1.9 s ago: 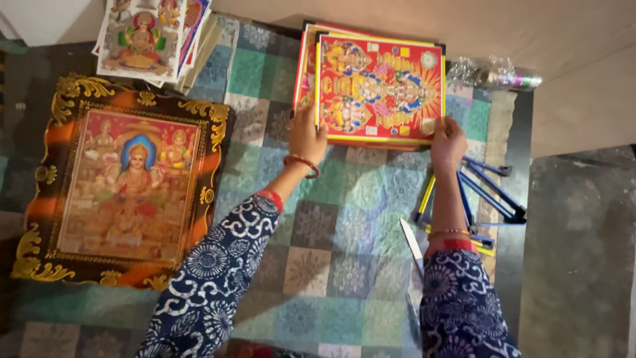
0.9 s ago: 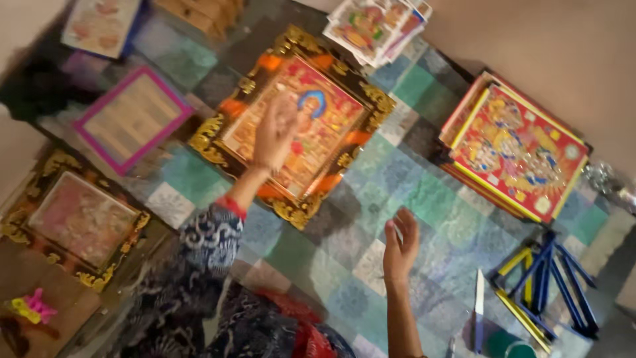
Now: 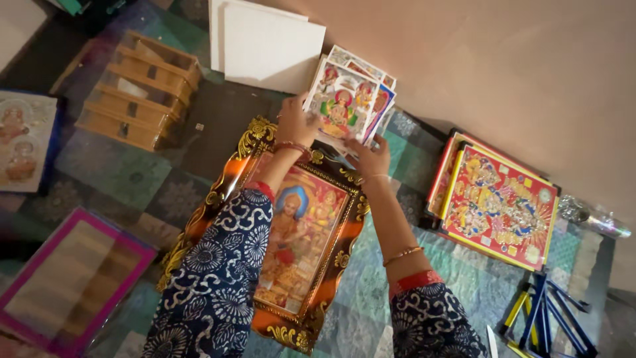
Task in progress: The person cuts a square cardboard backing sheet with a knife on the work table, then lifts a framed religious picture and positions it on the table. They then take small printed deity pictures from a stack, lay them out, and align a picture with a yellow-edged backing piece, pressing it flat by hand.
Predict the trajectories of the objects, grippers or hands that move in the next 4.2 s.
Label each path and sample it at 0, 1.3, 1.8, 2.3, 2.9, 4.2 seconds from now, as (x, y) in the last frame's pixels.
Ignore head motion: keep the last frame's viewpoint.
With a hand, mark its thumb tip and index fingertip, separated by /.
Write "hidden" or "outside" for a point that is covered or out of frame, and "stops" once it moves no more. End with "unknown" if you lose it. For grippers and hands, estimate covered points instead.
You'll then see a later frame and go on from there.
white-bordered deity print: (341, 103) (399, 144) (402, 142) (402, 142) (402, 142) (400, 136)
red deity print with green corners: hidden (353, 111) (346, 119) (355, 98) (340, 101) (339, 101)
bunch of deity prints: hidden (336, 75) (336, 75) (320, 90) (310, 100) (305, 102)
brown cardboard backing sheet: hidden hidden (302, 94) (300, 89) (216, 72) (291, 225)
left hand: (322, 107)/(308, 82) (311, 123)/(304, 115) (289, 119)/(286, 112) (282, 114)/(278, 105) (175, 90)/(165, 74) (242, 261)/(242, 244)
right hand: (349, 135)/(369, 129) (352, 162)/(377, 140) (370, 165)/(370, 159) (362, 120)/(359, 131) (343, 130)/(347, 124) (356, 162)/(378, 137)

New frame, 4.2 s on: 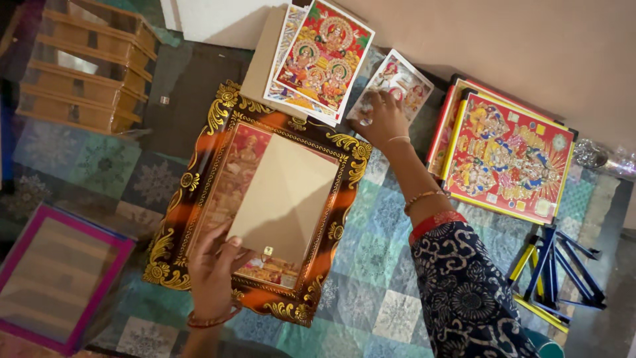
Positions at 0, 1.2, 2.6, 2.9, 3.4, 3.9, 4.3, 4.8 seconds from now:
white-bordered deity print: (396, 89) (407, 82) (415, 285) (412, 282) (420, 285) (426, 283) (422, 280) (481, 276)
brown cardboard backing sheet: (282, 199) (305, 209) (352, 284) stops
left hand: (235, 239)/(234, 222) (258, 248)/(256, 229) (386, 279)/(381, 260) (384, 286)/(373, 267) (394, 294)/(383, 275) (394, 285)/(389, 269) (386, 279)/(384, 265) (381, 300)/(372, 263)
right hand: (350, 123)/(372, 92) (401, 100)/(403, 98) (404, 305)/(436, 292) (381, 310)/(417, 287) (390, 315)/(423, 292) (392, 316)/(416, 294) (400, 315)/(409, 298) (489, 309)/(482, 295)

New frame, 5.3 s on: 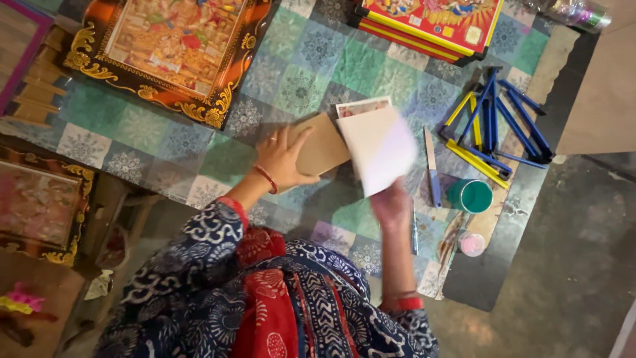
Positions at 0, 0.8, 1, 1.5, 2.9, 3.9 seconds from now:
white-bordered deity print: (378, 149) (340, 157) (336, 142) (335, 143) (330, 134) (322, 129)
brown cardboard backing sheet: (318, 145) (321, 123) (334, 111) (322, 116) hidden hidden
left hand: (314, 179)/(311, 132) (313, 108)/(323, 105) (297, 100)/(299, 93) (303, 167)/(305, 151) (293, 147)/(289, 126) (292, 148)/(283, 121)
right hand: (400, 174)/(388, 162) (375, 164)/(377, 154) (368, 152)/(381, 137) (371, 147)/(375, 138) (358, 159)/(370, 146) (358, 169)/(369, 160)

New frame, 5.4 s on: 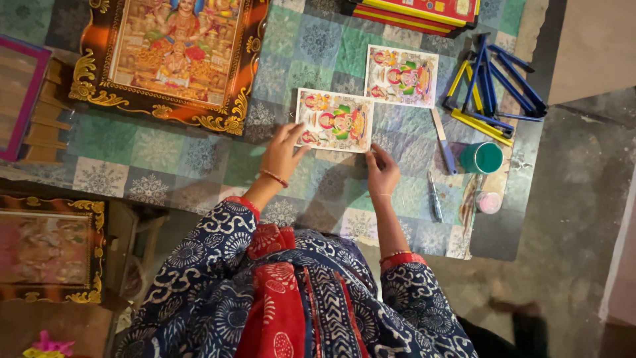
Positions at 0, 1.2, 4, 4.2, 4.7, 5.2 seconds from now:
white-bordered deity print: (335, 120) (333, 126) (350, 163) (348, 152) (446, 115) (361, 130)
white backing sheet: hidden hidden outside outside (330, 120) (327, 117)
left hand: (309, 148)/(303, 123) (310, 158)/(320, 132) outside outside (296, 130)/(292, 116) (309, 124)/(303, 99)
right hand: (368, 146)/(373, 138) (367, 154)/(372, 150) (356, 183)/(381, 162) (357, 166)/(390, 149) (468, 143)/(483, 140) (388, 144)/(401, 134)

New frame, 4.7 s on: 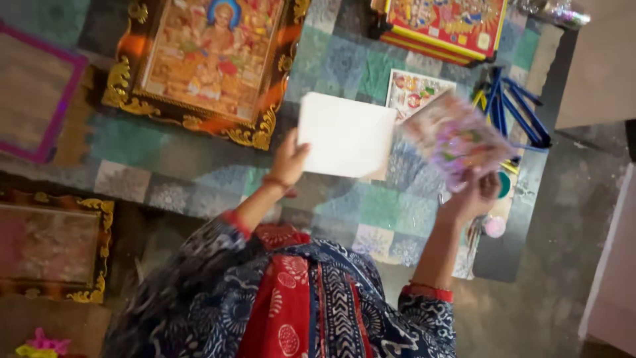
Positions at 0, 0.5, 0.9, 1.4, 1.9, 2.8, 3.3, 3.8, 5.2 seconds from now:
white-bordered deity print: (457, 139) (375, 150) (357, 149) (349, 147) (353, 146) stops
white backing sheet: (345, 135) (341, 132) (183, 114) (203, 33) (200, 41) stops
blue L-shaped frame piece: hidden hidden hidden hidden hidden hidden hidden (495, 138) (394, 182)
left hand: (311, 142)/(307, 128) (322, 136)/(319, 111) (151, 159)/(118, 133) (164, 53)/(124, 27) (330, 172)/(320, 140) (324, 162)/(319, 132) (321, 161)/(316, 133) (293, 159)/(273, 129) (339, 177)/(343, 162)
right hand: (476, 167)/(490, 165) (398, 162)/(411, 153) (381, 156)/(391, 146) (378, 155)/(387, 148) (383, 151)/(390, 147) (382, 149)/(389, 146) (380, 146)/(384, 144) (480, 131)/(489, 130) (392, 181)/(391, 176)

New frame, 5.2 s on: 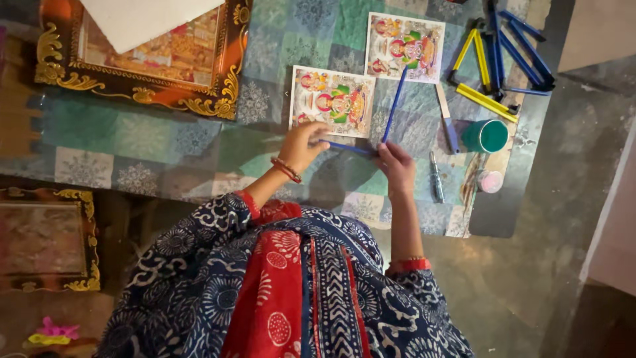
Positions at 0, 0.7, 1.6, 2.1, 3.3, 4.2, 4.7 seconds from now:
blue L-shaped frame piece: (384, 144) (373, 132) (429, 151) outside hidden hidden hidden
yellow frame strip with black corner: (482, 60) (482, 60) (482, 60) (482, 60) (378, 103) (371, 105) (370, 103)
left hand: (325, 144)/(327, 127) (298, 126)/(293, 103) (300, 141)/(307, 114) (290, 146)/(297, 126) (301, 144)/(305, 118) (322, 121)/(318, 83) (331, 139)/(349, 77)
right hand: (382, 143)/(381, 139) (370, 127)/(378, 121) (429, 149)/(436, 144) outside (374, 121)/(379, 112) (363, 158)/(376, 130) (362, 148)/(368, 133)

